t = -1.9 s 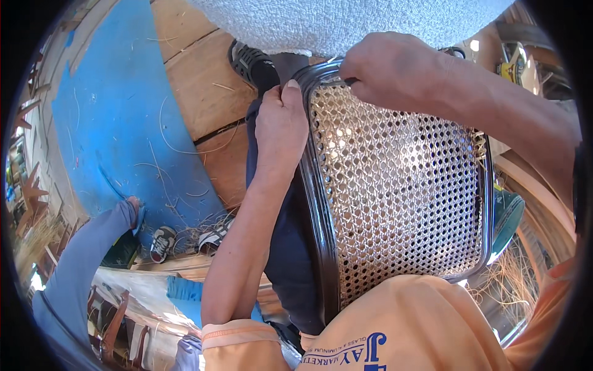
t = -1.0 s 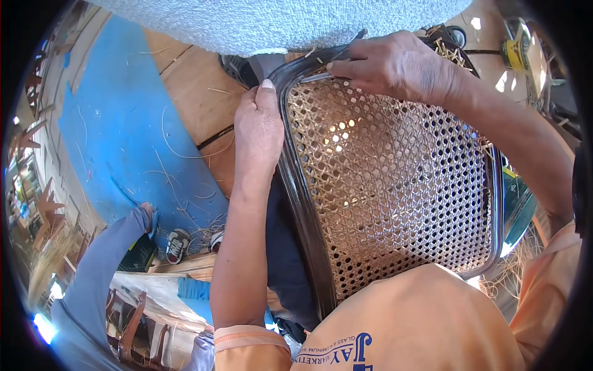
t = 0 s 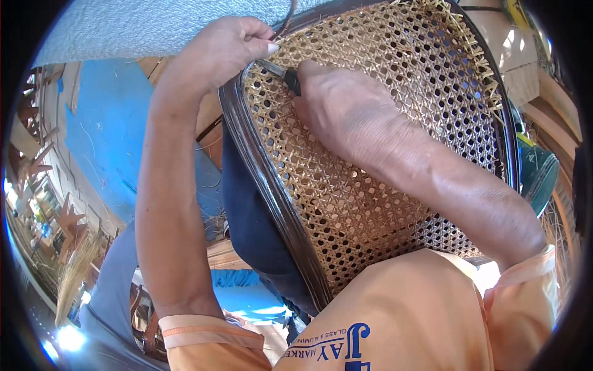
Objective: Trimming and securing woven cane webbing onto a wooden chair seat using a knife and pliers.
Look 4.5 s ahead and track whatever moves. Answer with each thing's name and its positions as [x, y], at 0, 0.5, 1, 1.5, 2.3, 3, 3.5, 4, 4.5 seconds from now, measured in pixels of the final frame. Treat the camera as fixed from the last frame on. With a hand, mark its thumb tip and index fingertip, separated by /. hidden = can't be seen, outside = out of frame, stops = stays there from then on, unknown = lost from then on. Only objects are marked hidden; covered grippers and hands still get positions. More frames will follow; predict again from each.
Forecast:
dark wooden chair seat with woven cane: [375, 190] [374, 149] [375, 145] [374, 146] [387, 154] [384, 153] [387, 148] [385, 149] [378, 155]
small black-handled knife: [292, 80] [299, 74] [310, 49] [309, 23] [304, 59] [301, 61] [310, 54] [312, 51] [304, 46]
thin brown spline strip: [283, 26] [274, 27] [286, 23] [283, 27] [277, 17] [275, 26] [278, 19] [278, 22] [269, 23]
left hand: [269, 42]/[264, 41] [269, 45]/[262, 49] [276, 30]/[269, 29] [280, 23]/[275, 17] [271, 38]/[265, 36] [269, 39]/[262, 40] [276, 31]/[269, 34] [273, 40]/[264, 40] [276, 32]/[272, 34]
right hand: [310, 103]/[319, 92] [313, 101]/[312, 88] [352, 30]/[359, 28] [302, 16]/[322, 20] [310, 64]/[311, 55] [313, 72]/[312, 60] [322, 63]/[318, 51] [322, 55]/[331, 48] [369, 49]/[383, 38]

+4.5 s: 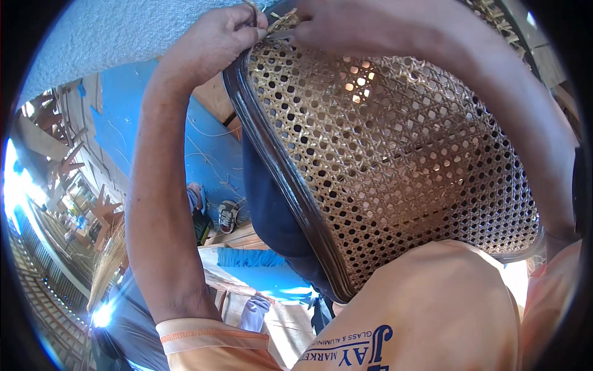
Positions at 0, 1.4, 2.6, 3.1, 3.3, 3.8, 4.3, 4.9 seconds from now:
dark wooden chair seat with woven cane: [389, 144] [392, 139] [385, 134] [384, 127] [377, 127] [380, 129] [388, 125] [396, 112]
small black-handled knife: [292, 34] [303, 37] [287, 33] [284, 41] [286, 54] [299, 54] [293, 44] [291, 45]
thin brown spline strip: [255, 17] [258, 11] [259, 13] [254, 14] [249, 18] [243, 16] [250, 11] outside
left hand: [264, 24]/[263, 25] [262, 25]/[260, 27] [258, 17]/[267, 10] [253, 30]/[252, 34] [257, 32]/[254, 34] [255, 31]/[256, 31] [266, 1]/[268, 5] [272, 22]/[271, 23]
right hand: [365, 28]/[379, 13] [330, 22]/[329, 7] [272, 28]/[302, 26] [300, 38]/[320, 34] [310, 61]/[300, 39] [326, 58]/[313, 35] [396, 39]/[392, 30] [299, 44]/[305, 35]

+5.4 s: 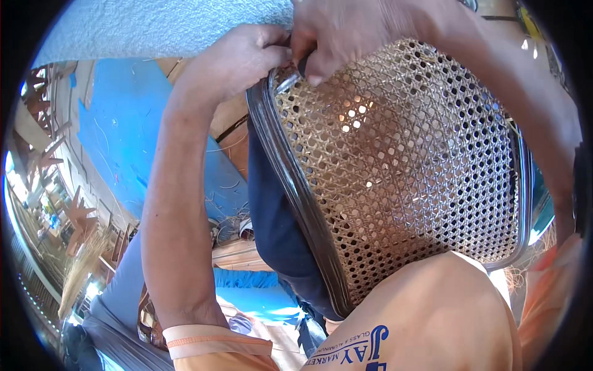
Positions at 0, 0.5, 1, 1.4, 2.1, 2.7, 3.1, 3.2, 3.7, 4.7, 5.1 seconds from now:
dark wooden chair seat with woven cane: [394, 158] [396, 156] [398, 138] [391, 168] [391, 161] [393, 168] [388, 187] [389, 189] [391, 159] [406, 167] [403, 147]
small black-handled knife: [301, 69] [311, 92] [290, 99] [308, 113] [302, 102] [304, 102] [296, 107] [295, 107] [319, 102] [324, 112] [326, 115]
thin brown spline strip: [286, 42] [282, 34] [268, 33] [267, 36] [264, 38] [270, 34] [269, 32] [264, 31] [269, 43] [316, 9] [298, 28]
left hand: [291, 55]/[287, 57] [278, 60]/[274, 60] [270, 58]/[267, 59] [270, 58]/[266, 60] [272, 58]/[270, 60] [278, 52]/[274, 55] [262, 73]/[241, 78] [256, 75]/[238, 81] [264, 71]/[250, 76] [294, 61]/[287, 56] [285, 67]/[274, 68]
right hand: [318, 85]/[327, 77] [320, 111]/[338, 118] [321, 129]/[320, 117] [303, 114]/[318, 141] [310, 120]/[330, 137] [306, 122]/[321, 128] [302, 125]/[315, 122] [301, 126]/[314, 122] [322, 102]/[332, 95] [320, 94]/[336, 99] [335, 132]/[338, 116]

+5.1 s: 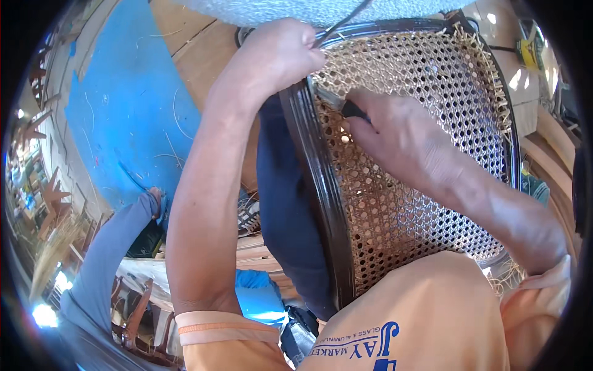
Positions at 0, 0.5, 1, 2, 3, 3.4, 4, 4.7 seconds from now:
dark wooden chair seat with woven cane: [412, 148] [410, 141] [404, 149] [405, 152] [403, 141] [405, 138] [430, 171] [423, 177]
small black-handled knife: [350, 109] [332, 116] [352, 114] [352, 120] [322, 121] [337, 128] [527, 196] [521, 229]
thin brown spline strip: [335, 27] [315, 33] [306, 37] [325, 36] [286, 37] [290, 35] [317, 30] [321, 21]
left hand: [315, 59]/[302, 59] [303, 59]/[289, 62] [300, 64]/[293, 64] [310, 59]/[305, 61] [294, 61]/[290, 64] [299, 53]/[295, 64] [307, 60]/[294, 46] [303, 55]/[295, 56]
right hand: [357, 125]/[359, 112] [341, 137]/[343, 113] [364, 130]/[374, 128] [359, 137]/[360, 124] [356, 164]/[344, 123] [364, 164]/[353, 133] [516, 207]/[519, 187] [519, 222]/[517, 214]

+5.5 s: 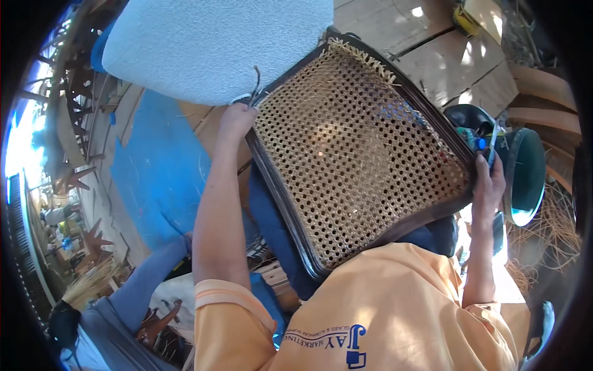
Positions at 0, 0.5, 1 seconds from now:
dark wooden chair seat with woven cane: [352, 153] [344, 147] [346, 135]
small black-handled knife: [490, 160] [335, 138] [294, 134]
thin brown spline strip: [256, 89] [244, 97] [233, 105]
left hand: [254, 110]/[249, 116] [245, 107]/[244, 111] [238, 113]/[242, 120]
right hand: [483, 154]/[484, 145] [336, 144]/[340, 133] [299, 143]/[303, 131]

